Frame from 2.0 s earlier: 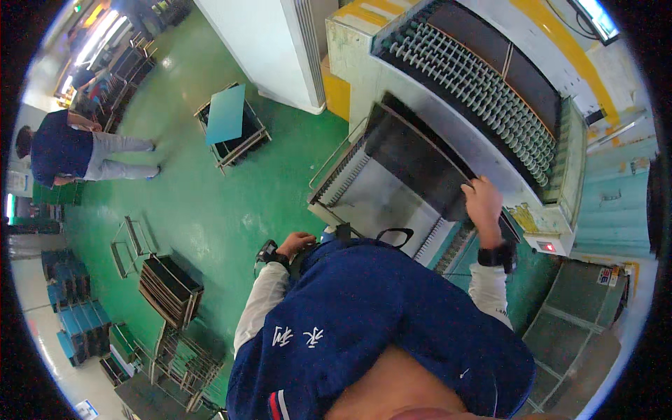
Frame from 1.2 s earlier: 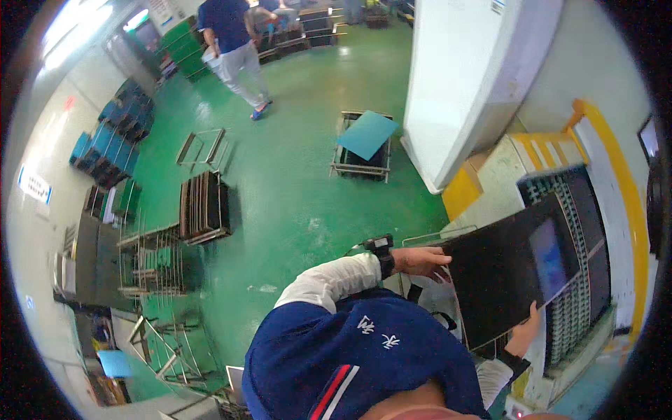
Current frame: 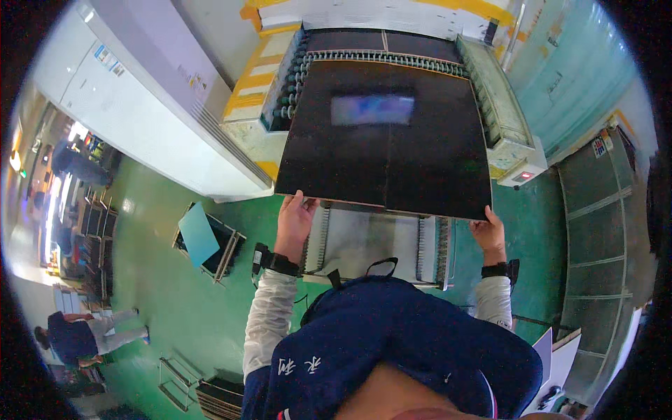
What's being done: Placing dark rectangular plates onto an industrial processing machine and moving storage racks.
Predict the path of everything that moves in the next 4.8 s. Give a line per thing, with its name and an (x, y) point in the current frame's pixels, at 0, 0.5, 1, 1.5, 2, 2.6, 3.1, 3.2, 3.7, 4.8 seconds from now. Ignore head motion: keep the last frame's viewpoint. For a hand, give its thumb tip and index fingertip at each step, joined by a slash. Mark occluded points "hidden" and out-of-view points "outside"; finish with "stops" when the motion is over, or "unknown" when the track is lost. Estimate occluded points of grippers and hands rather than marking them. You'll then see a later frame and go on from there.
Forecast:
dark rectangular plate: (436, 136) (445, 115) (438, 101) (435, 98) (388, 108) stops
dark rectangular plate: (341, 131) (342, 110) (339, 101) (339, 98) (312, 98) stops
left hand: (300, 193)/(301, 189) (294, 178)/(295, 171) (294, 163)/(298, 162) (296, 161)/(300, 156) (286, 232)/(292, 225) (291, 302)/(293, 300) (300, 295)/(300, 291) (298, 296)/(298, 293) (306, 302)/(306, 299) (303, 307)/(305, 305)
right hand: (489, 206)/(482, 206) (485, 191)/(482, 193) (484, 173)/(481, 177) (483, 168)/(479, 170) (428, 186)/(421, 188) (389, 205)/(386, 190) (389, 199)/(389, 193) (391, 200)/(393, 194) (392, 194)/(394, 188) (392, 187)/(395, 182)

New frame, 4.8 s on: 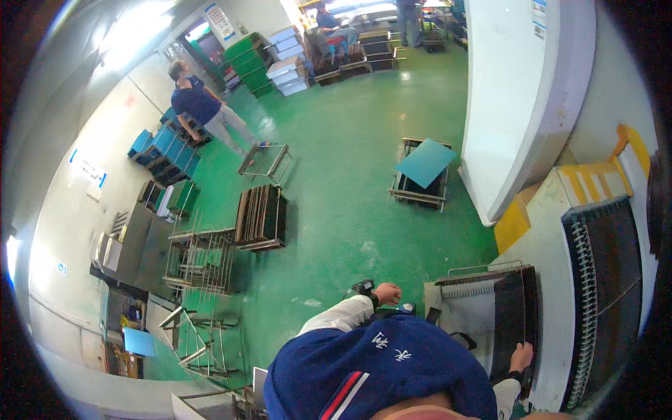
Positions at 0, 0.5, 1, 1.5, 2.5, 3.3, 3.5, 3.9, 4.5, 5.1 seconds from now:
dark rectangular plate: (511, 320) (511, 317) (510, 320) (522, 309) (527, 298) (522, 305) (519, 300) (518, 302) (549, 347) (559, 355)
left hand: (400, 290)/(402, 291) (387, 293)/(388, 293) (389, 292)/(391, 292) (392, 295)/(390, 295) (441, 288)/(444, 294) (462, 286)/(461, 292) (461, 282)/(463, 287) (460, 280)/(466, 286) (478, 280)/(483, 282) (480, 275)/(481, 284)
right hand: (521, 344)/(525, 345) (521, 344)/(526, 343) (516, 344)/(519, 346) (540, 346)/(544, 349) (534, 345)/(527, 351) (535, 350)/(529, 345) (538, 342)/(529, 336) (539, 342)/(532, 336) (520, 400)/(534, 395) (504, 418)/(508, 409)

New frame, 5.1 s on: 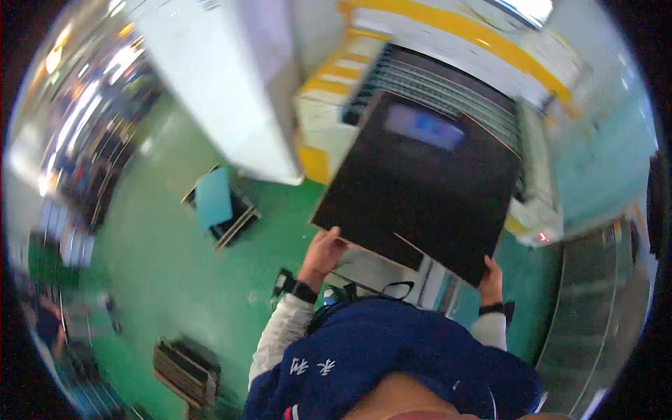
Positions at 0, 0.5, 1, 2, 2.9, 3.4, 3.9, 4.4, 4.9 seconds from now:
dark rectangular plate: (464, 194) (496, 190) (515, 167) (517, 143) (489, 125) stops
dark rectangular plate: (376, 173) (410, 152) (426, 126) (435, 109) (424, 102) stops
left hand: (334, 230)/(342, 233) (349, 200)/(358, 200) (362, 163)/(367, 162) (373, 141)/(375, 144) (317, 246)/(321, 247) (312, 282)/(311, 277) (317, 275)/(319, 274) stops
right hand: (490, 260)/(483, 254) (499, 262)/(493, 256) (508, 234)/(503, 231) (506, 204)/(502, 207) (436, 217)/(439, 206) (426, 223)/(429, 204) (424, 213)/(427, 209) (426, 207)/(428, 202) (432, 206)/(436, 200)

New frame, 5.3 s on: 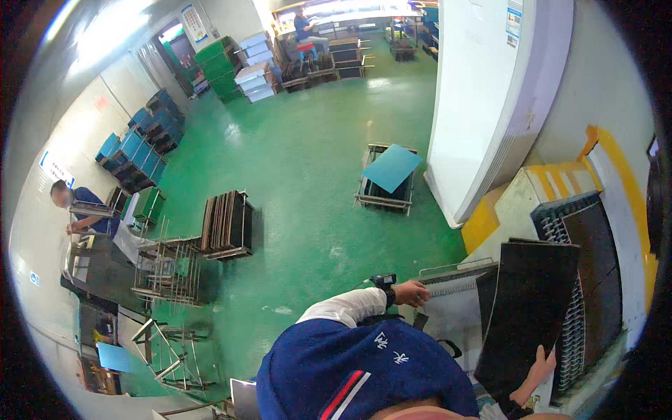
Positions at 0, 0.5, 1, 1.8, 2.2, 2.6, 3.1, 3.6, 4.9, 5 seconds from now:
dark rectangular plate: (527, 315) (512, 311) (506, 306) (507, 303) (505, 295) (502, 294) (499, 294) (537, 297) (572, 270) (573, 268)
dark rectangular plate: hidden hidden hidden hidden hidden hidden hidden (545, 347) (593, 345) (594, 342)
left hand: (428, 290)/(428, 293) (439, 307)/(442, 307) (437, 297)/(435, 290) (452, 276)/(450, 272) (448, 277)/(447, 273) (450, 272)/(454, 266) (459, 271)/(464, 268) (486, 269)/(490, 267) (509, 236)/(512, 236) (509, 234)/(513, 234)
right hand: (542, 349)/(552, 346) (526, 352)/(520, 349) (514, 348)/(518, 345) (517, 353)/(525, 348) (530, 347)/(523, 344) (520, 348)/(523, 339) (486, 364)/(486, 356) (485, 393)/(481, 390) (530, 394)/(526, 392) (532, 392)/(528, 391)

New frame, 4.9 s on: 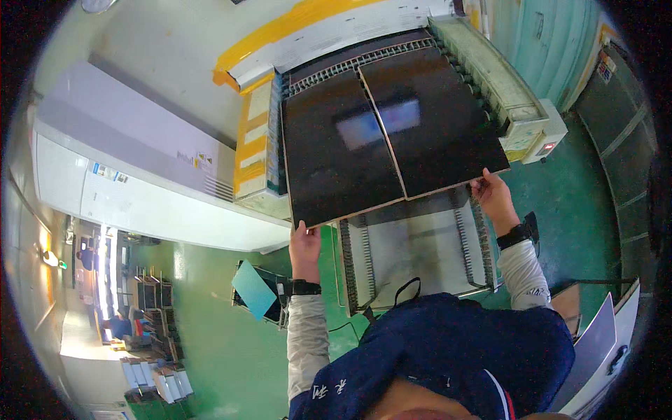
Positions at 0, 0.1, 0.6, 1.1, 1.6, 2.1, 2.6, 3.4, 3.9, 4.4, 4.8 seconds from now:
dark rectangular plate: (338, 147) (335, 145) (338, 135) (337, 127) (316, 123) stops
dark rectangular plate: (433, 121) (430, 117) (430, 106) (428, 97) (400, 77) stops
dark rectangular plate: (404, 210) (404, 210) (404, 210) (404, 210) (404, 210) (386, 211) (381, 224) (397, 160) (406, 183) (401, 175) (396, 165)
left hand: (301, 223)/(302, 216) (300, 222)/(301, 215) (300, 208)/(300, 202) (297, 205)/(298, 204) (323, 259)/(326, 255) (354, 335)/(355, 331) (361, 325)/(362, 323) (357, 327)/(359, 322) (358, 322)/(360, 318) (357, 328)/(359, 325) (364, 332)/(362, 327)
right hand: (487, 169)/(485, 176) (486, 166)/(484, 172) (484, 154)/(479, 161) (479, 148)/(472, 155) (425, 181)/(423, 184) (400, 212)/(404, 208) (408, 212)/(407, 204) (462, 184)/(453, 171) (452, 201)/(450, 202) (434, 199)/(433, 204) (426, 190)/(426, 194)

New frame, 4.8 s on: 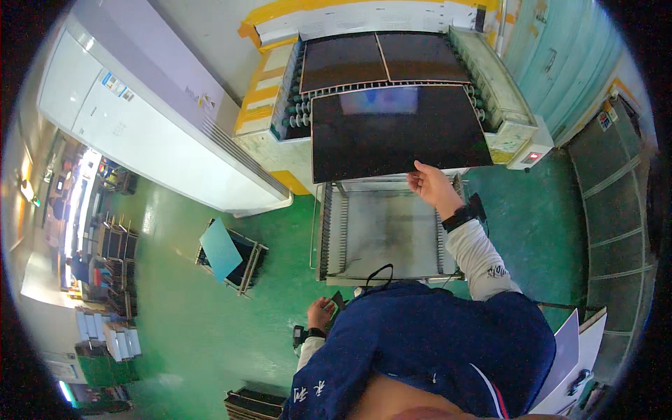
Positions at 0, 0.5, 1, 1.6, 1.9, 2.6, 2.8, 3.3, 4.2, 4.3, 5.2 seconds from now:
dark rectangular plate: (397, 131) (397, 123) (394, 115) (392, 113) (332, 56) stops
slotted metal storage rack: (388, 229) (388, 229) (388, 229) (388, 229) (388, 229) (393, 234) (392, 235) (386, 247) (388, 228) (393, 221) (385, 217)
left hand: (328, 304)/(326, 299) (328, 304)/(326, 299) (329, 304)/(327, 299) (327, 301)/(327, 298) (330, 294)/(327, 291) (321, 254)/(315, 255) (321, 258)/(316, 259) (325, 283)/(318, 286) (336, 267)/(324, 271) (336, 266)/(324, 269) (337, 259)/(324, 265)
right hand: (418, 162)/(418, 167) (415, 152)/(415, 160) (412, 144)/(410, 151) (413, 139)/(408, 144) (419, 186)/(413, 196) (430, 281)/(428, 294) (428, 281)/(428, 289) (438, 284)/(442, 282) (412, 163)/(411, 160) (411, 162)/(411, 159) (403, 154)/(403, 154)

